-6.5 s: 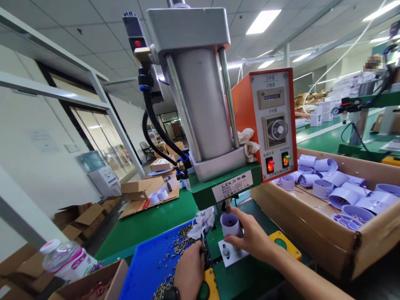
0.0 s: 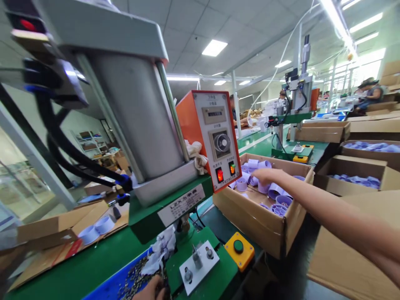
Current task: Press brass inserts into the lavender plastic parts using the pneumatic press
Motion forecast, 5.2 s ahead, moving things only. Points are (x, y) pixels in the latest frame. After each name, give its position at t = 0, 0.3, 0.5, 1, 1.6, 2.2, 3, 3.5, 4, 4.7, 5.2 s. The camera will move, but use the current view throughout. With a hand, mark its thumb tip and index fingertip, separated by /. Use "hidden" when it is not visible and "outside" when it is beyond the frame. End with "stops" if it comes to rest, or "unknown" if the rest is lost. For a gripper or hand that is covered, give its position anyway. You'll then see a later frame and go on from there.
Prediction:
lavender plastic cup-shaped part: hidden (257, 187) (243, 187) (192, 246) (188, 254) (194, 250) (200, 248) (200, 248) (200, 248) (204, 251) (204, 249)
right hand: (251, 166)/(251, 166) (249, 177)/(250, 178) (243, 193)/(234, 179) (192, 248)/(185, 234) (190, 260)/(186, 235) (196, 258)/(188, 240) (237, 260)/(231, 249) (247, 249)/(241, 246) (247, 255)/(239, 248) (194, 270)/(193, 232) (194, 270)/(194, 233)

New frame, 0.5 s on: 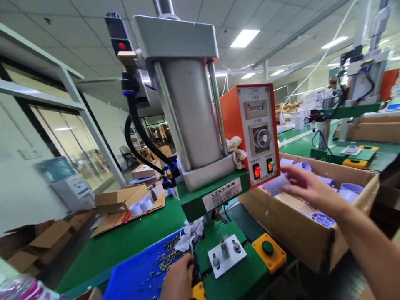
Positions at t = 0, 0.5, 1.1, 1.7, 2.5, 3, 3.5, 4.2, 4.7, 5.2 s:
lavender plastic cup-shaped part: (276, 183) (222, 230) (218, 236) (223, 234) (228, 234) (228, 234) (228, 234) (232, 237) (232, 236) (232, 241)
right hand: (276, 190)/(267, 174) (222, 231)/(216, 218) (219, 241)/(216, 219) (225, 241)/(218, 224) (265, 254)/(259, 242) (277, 247)/(269, 242) (277, 252)/(268, 243) (223, 251)/(222, 219) (223, 251)/(223, 219) (274, 256)/(271, 246)

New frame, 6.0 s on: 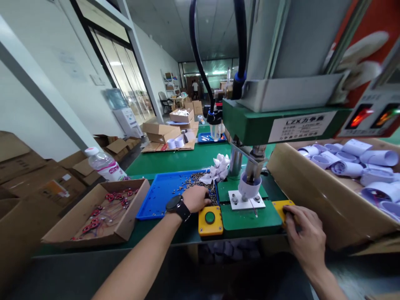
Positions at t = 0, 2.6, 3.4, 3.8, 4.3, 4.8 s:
lavender plastic cup-shaped part: hidden (365, 155) (244, 177) (242, 182) stops
left hand: (210, 201)/(207, 198) (208, 189)/(211, 192) (206, 193)/(209, 196) (205, 192)/(208, 193) unknown
right hand: (289, 215)/(285, 210) (370, 139)/(368, 139) (243, 183)/(248, 161) (248, 190)/(252, 169) (277, 214)/(276, 207) (264, 198)/(269, 181)

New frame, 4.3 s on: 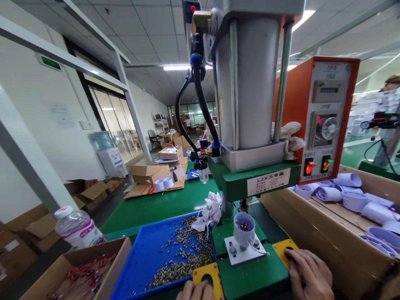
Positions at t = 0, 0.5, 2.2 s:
right hand: (288, 264)/(285, 253) (269, 245)/(270, 222) (287, 262)/(285, 253)

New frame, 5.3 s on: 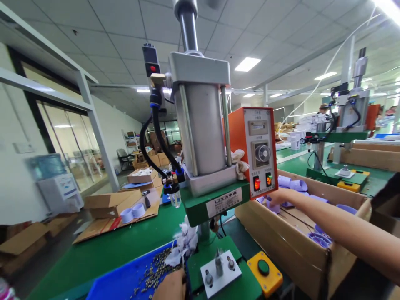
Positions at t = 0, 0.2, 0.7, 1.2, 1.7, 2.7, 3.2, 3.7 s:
lavender plastic cup-shaped part: hidden hidden (221, 248) (220, 241) (222, 248) (221, 256) (221, 260) (221, 260)

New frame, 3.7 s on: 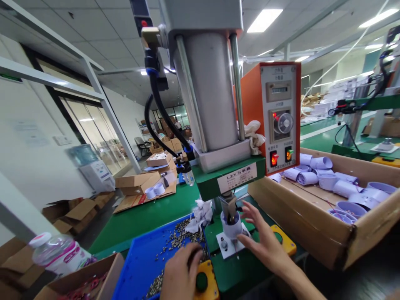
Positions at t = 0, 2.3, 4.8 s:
right hand: (243, 234)/(243, 207) (273, 243)/(269, 234) unknown

